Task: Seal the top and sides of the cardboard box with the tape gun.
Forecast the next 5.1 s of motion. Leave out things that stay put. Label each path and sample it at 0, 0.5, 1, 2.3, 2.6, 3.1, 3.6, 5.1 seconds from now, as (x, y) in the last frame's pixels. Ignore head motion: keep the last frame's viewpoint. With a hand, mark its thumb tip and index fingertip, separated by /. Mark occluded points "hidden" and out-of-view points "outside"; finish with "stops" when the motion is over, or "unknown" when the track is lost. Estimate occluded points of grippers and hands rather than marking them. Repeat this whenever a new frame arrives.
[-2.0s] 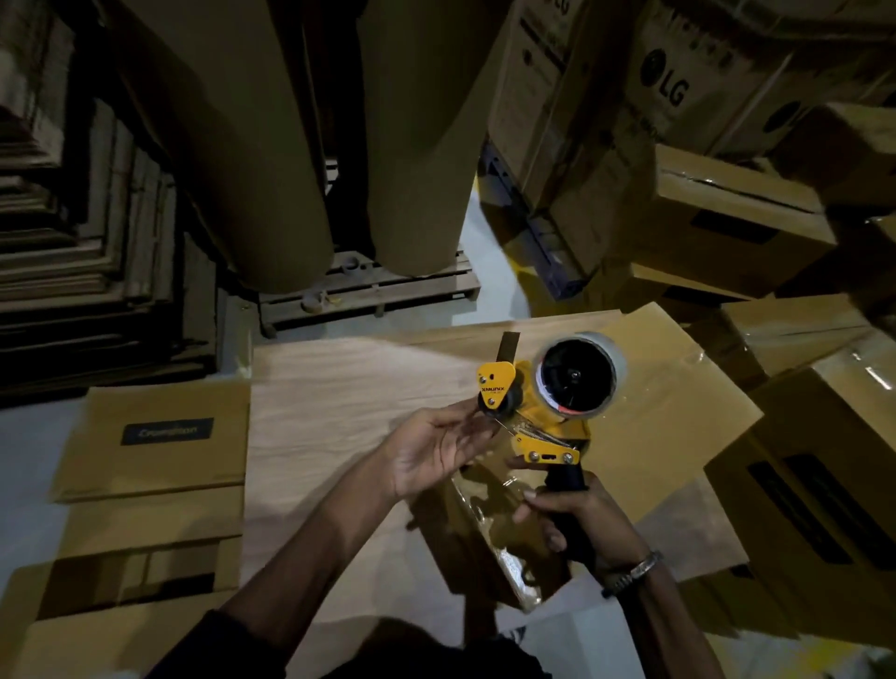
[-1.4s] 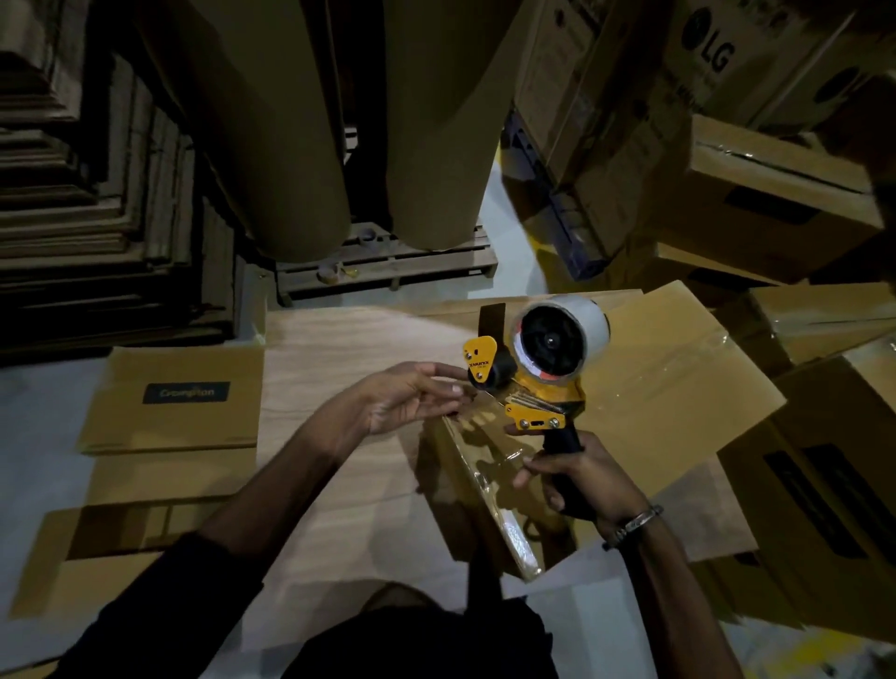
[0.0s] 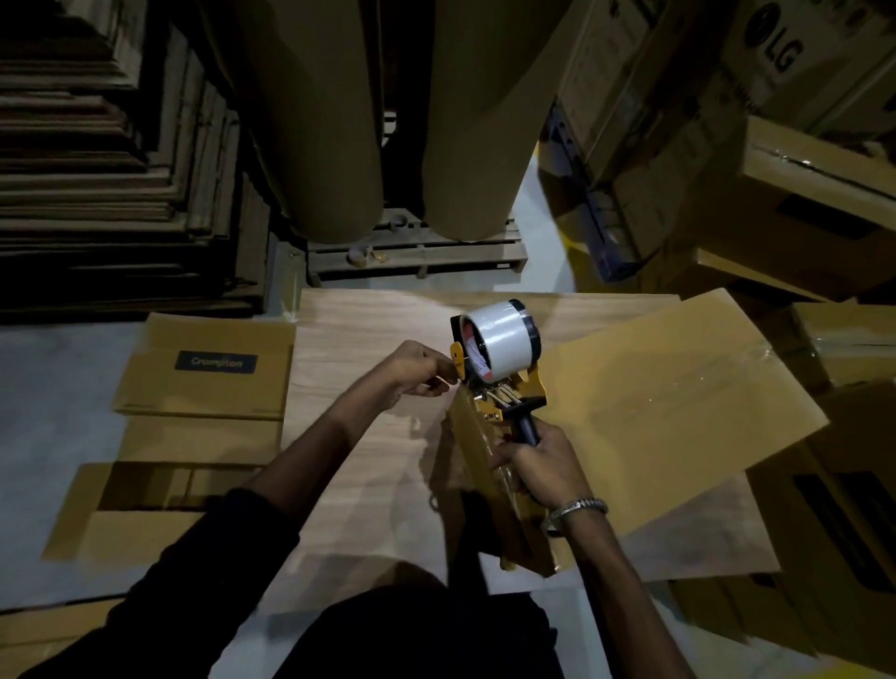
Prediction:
yellow and black tape gun: (500, 371) (501, 380) (499, 378) (525, 417) (522, 425) (526, 427) (542, 449) (571, 531)
closed taped cardboard box: (637, 413) (637, 413) (637, 413) (637, 413) (637, 413) (637, 413) (653, 423) (644, 426)
left hand: (447, 379)/(458, 378) (445, 386)/(455, 375) (455, 392)/(462, 379) (471, 394)/(483, 388) (470, 399)/(480, 401) (474, 401)/(481, 394) (483, 446)/(487, 400) (512, 498)/(515, 478)
right hand: (498, 460)/(496, 443) (493, 461)/(492, 453) (489, 442)/(492, 441) (512, 488)/(511, 485) (514, 498)/(509, 488) (526, 507)/(525, 499) (546, 543)/(542, 526) (569, 625)/(573, 621)

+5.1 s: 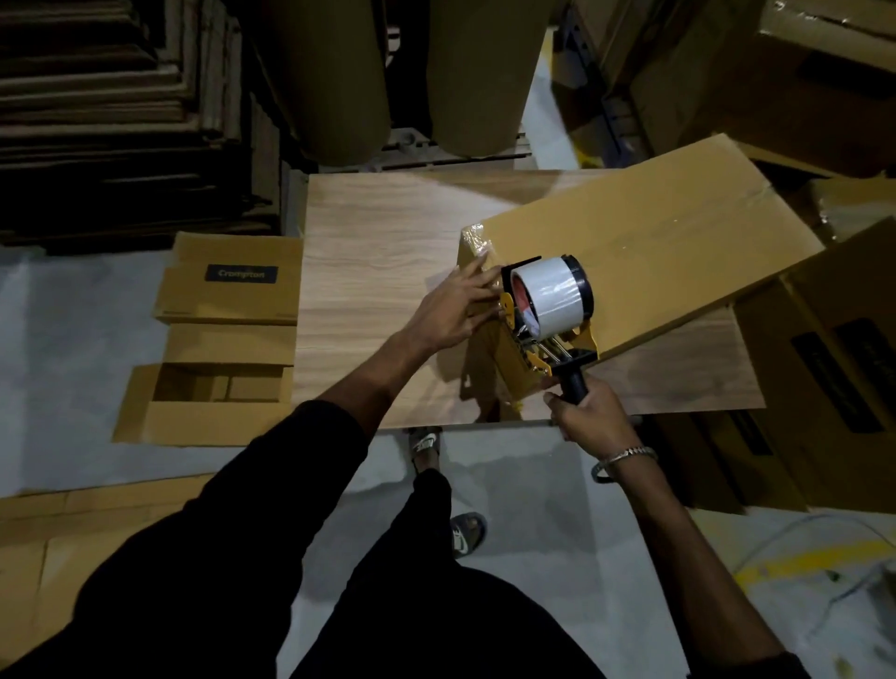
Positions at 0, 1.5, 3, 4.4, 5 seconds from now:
yellow and black tape gun: (550, 325) (584, 400) (645, 434) (760, 250) (833, 189)
closed taped cardboard box: (630, 259) (630, 262) (631, 258) (566, 283) (555, 294)
left hand: (500, 310)/(504, 297) (517, 341)/(524, 307) (567, 371)/(542, 315) (589, 272)/(587, 246) (773, 163)/(776, 203)
right hand: (547, 399)/(552, 399) (578, 474)/(584, 475) (606, 494)/(602, 486) (724, 295)/(764, 299) (797, 247)/(798, 244)

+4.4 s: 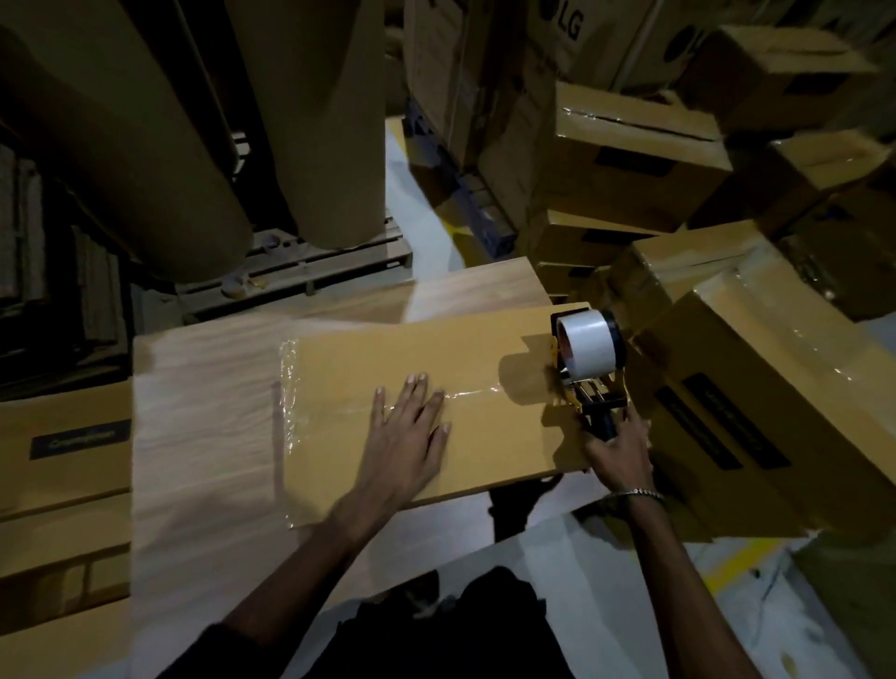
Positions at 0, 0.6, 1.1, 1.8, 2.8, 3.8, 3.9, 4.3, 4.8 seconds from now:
yellow and black tape gun: (589, 370) (631, 305) (640, 284) (625, 291) (628, 318) (654, 358) (654, 363) (665, 385) (676, 416)
left hand: (442, 424)/(437, 391) (578, 291)/(592, 321) (582, 283)/(582, 289) (573, 294)/(572, 286) (576, 306)/(587, 304) (602, 328)/(604, 323) (601, 329)/(604, 325) (612, 360)/(611, 358) (621, 378)/(621, 377)
right hand: (569, 423)/(607, 410) (617, 364)/(619, 357) (628, 334)/(628, 332) (605, 349)/(606, 341) (619, 381)/(619, 377) (648, 437)/(635, 423) (651, 439)/(640, 427) (652, 461)/(646, 451) (663, 493)/(657, 484)

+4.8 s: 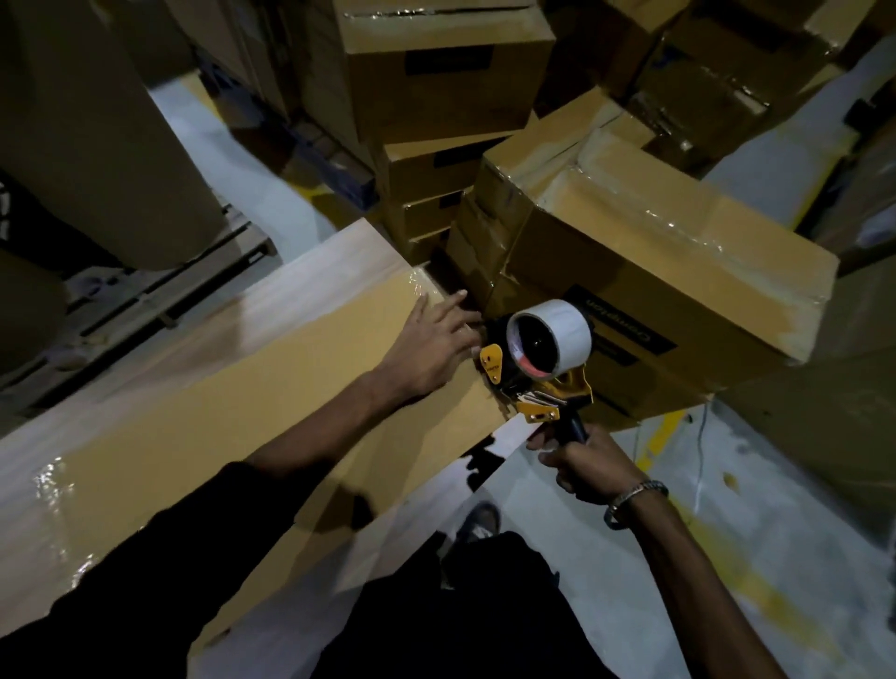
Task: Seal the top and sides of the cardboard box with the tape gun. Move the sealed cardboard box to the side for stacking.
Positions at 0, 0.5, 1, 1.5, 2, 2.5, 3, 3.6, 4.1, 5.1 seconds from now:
yellow and black tape gun: (539, 370) (555, 391) (566, 419) (563, 425) (573, 467) (592, 442) (420, 454) outside (44, 628) (35, 648)
closed taped cardboard box: (280, 441) (272, 443) (285, 444) (289, 441) (293, 443) (286, 444) (311, 435) (311, 435) (311, 435) (324, 435)
left hand: (473, 348)/(477, 342) (472, 356)/(485, 351) (495, 378)/(501, 367) (511, 386)/(498, 373) (528, 409)/(502, 387) (525, 424)/(532, 379) (271, 577)/(253, 536) outside outside (98, 474)/(62, 456)
right hand: (546, 458)/(538, 452) (582, 485)/(570, 478) (592, 513)/(583, 507) (584, 525)/(575, 525) (581, 565)/(569, 561) (590, 541)/(584, 537) (448, 563)/(469, 546) outside outside/(84, 677) (291, 368)/(302, 337)

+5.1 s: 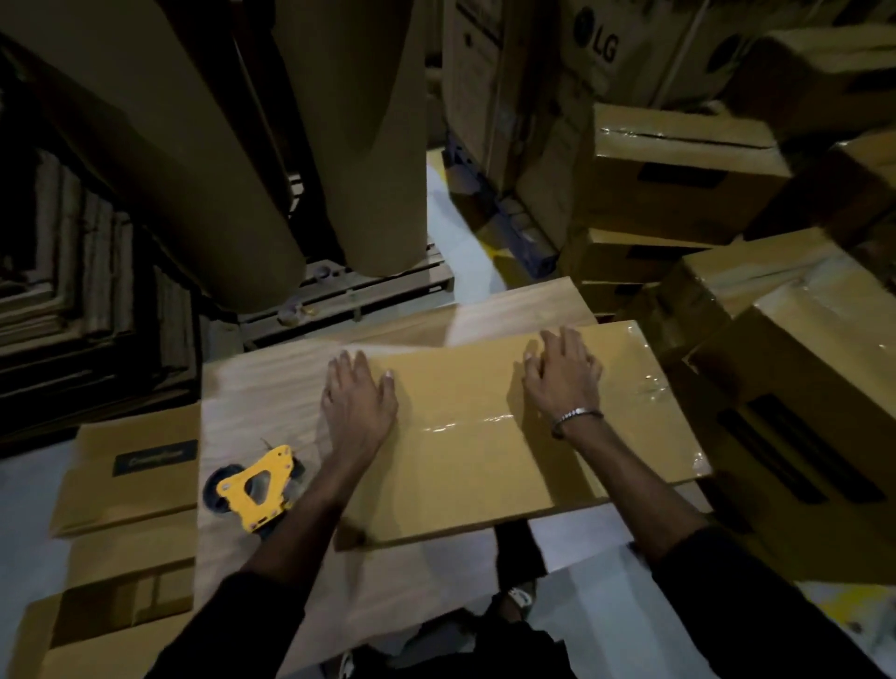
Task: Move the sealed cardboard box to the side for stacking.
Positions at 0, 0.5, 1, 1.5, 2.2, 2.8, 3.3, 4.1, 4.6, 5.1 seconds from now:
closed taped cardboard box: (511, 427) (514, 424) (507, 425) (593, 495) outside outside outside outside stops
left hand: (386, 376)/(358, 359) (393, 375)/(348, 366) (374, 461)/(339, 479) (455, 490)/(422, 508) outside/(885, 640) outside (806, 659)/(811, 644) outside outside outside
right hand: (530, 356)/(540, 338) (616, 339)/(642, 317) (668, 402)/(670, 411) (799, 529)/(784, 536) outside outside outside outside outside outside

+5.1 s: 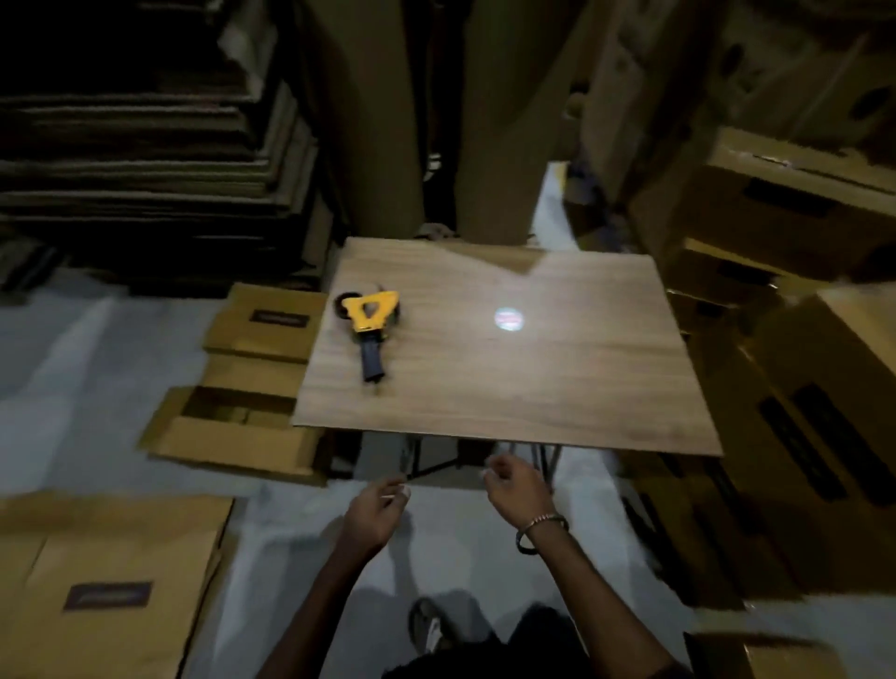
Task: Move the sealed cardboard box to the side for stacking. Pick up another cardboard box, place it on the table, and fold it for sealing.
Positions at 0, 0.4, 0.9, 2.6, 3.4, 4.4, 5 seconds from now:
open cardboard box with flaps: (235, 413) (235, 413) (235, 413) (178, 407) (249, 254) (494, 314) (492, 330)
left hand: (406, 495)/(404, 490) (281, 477)/(286, 470) (150, 428)/(156, 428) (76, 426)/(77, 421) (49, 243)/(49, 243) (404, 250)/(393, 245) (396, 270)/(375, 251)
right hand: (483, 474)/(485, 470) (335, 425)/(338, 422) (223, 364)/(223, 364) (236, 328)/(242, 330) (375, 216)/(381, 219) (634, 362)/(646, 365) (503, 234)/(513, 219)

